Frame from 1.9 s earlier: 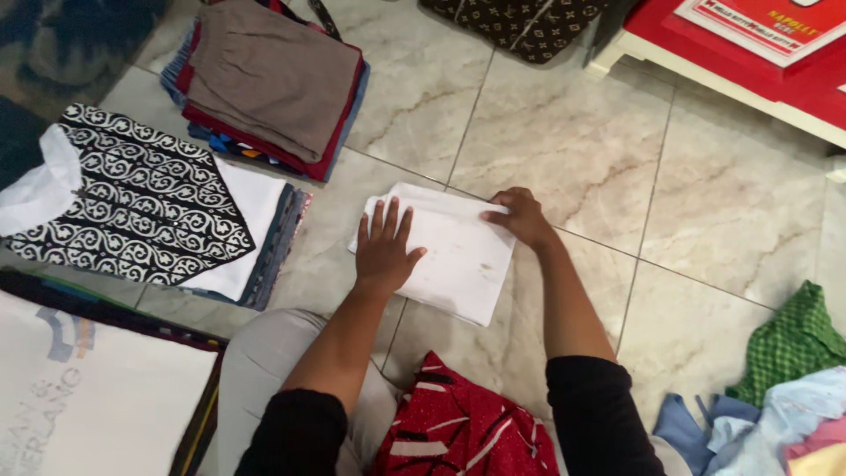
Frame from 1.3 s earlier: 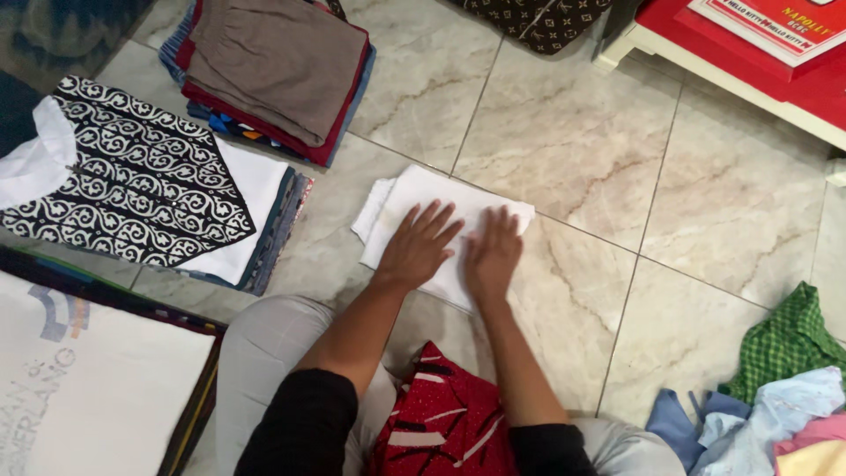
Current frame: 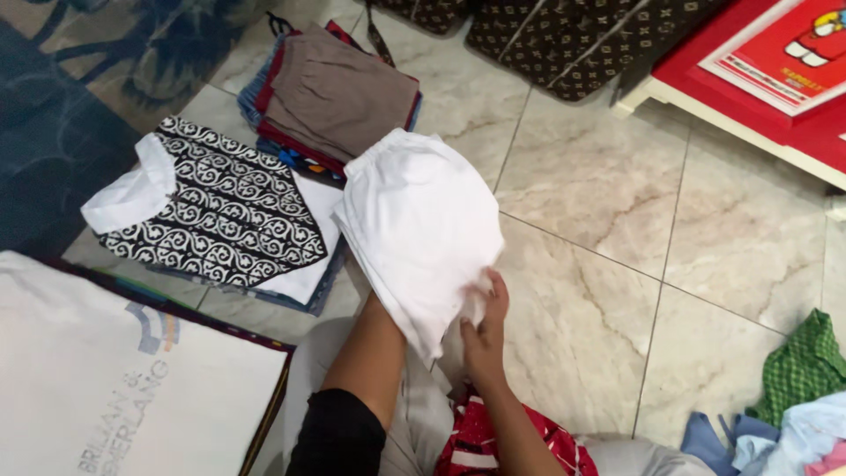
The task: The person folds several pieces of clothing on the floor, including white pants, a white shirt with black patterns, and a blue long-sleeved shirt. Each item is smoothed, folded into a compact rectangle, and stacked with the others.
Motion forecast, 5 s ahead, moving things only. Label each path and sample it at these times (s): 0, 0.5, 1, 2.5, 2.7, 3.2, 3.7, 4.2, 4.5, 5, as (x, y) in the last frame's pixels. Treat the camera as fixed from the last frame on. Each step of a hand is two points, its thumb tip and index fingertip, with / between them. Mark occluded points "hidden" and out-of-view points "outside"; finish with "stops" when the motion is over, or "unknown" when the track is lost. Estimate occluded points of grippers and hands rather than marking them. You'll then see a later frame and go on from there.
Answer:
white folded pants: (420, 233) (398, 198) (329, 89) (331, 92) stops
left hand: (402, 193)/(447, 182) (323, 129)/(366, 134) (211, 29)/(240, 45) (349, 111)/(330, 68) (423, 205)/(410, 163) (479, 369)/(491, 323) (492, 397)/(505, 339) (490, 394)/(510, 337) (491, 398)/(511, 337) (494, 402)/(511, 338)
right hand: (467, 314)/(471, 286) (440, 236)/(448, 207) (374, 121)/(386, 88) (364, 174)/(393, 128) (439, 257)/(454, 223) (511, 402)/(524, 356) (515, 408)/(530, 360) (524, 406)/(531, 356) stops

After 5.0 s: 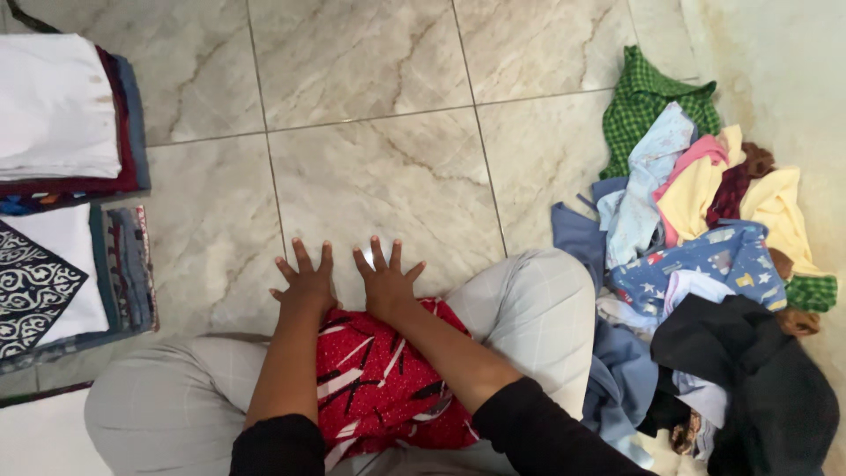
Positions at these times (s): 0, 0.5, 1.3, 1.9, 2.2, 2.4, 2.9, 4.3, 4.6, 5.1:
blue pants: (616, 370) (616, 370) (624, 262) (514, 169) (290, 38) (320, 46) (326, 190) (317, 185) (318, 190) (290, 185)
left hand: (340, 307)/(327, 241) (339, 284)/(329, 260) (326, 257)/(323, 241) (350, 173)/(327, 149) outside (42, 87)/(24, 90) (235, 228)/(207, 212) (292, 247)/(246, 177) (263, 214)/(228, 184) (217, 184)/(185, 149)
right hand: (376, 291)/(356, 248) (414, 255)/(412, 223) (657, 203)/(655, 183) outside outside (647, 34)/outside (500, 183)/(505, 157) (428, 172)/(444, 148) (466, 154)/(505, 132) (352, 77)/(351, 53)

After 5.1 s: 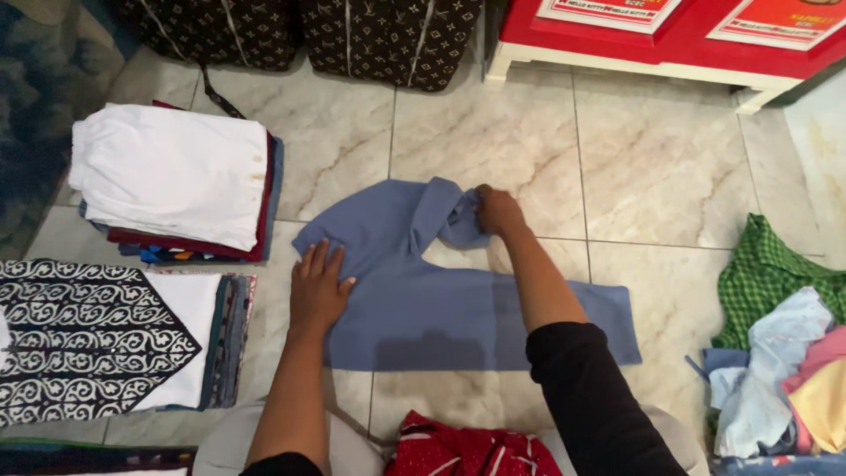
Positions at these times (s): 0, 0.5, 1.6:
blue pants: (410, 288) (410, 278) (405, 267)
right hand: (480, 202)/(484, 182) (608, 193)/(623, 174) (512, 183)/(528, 159)

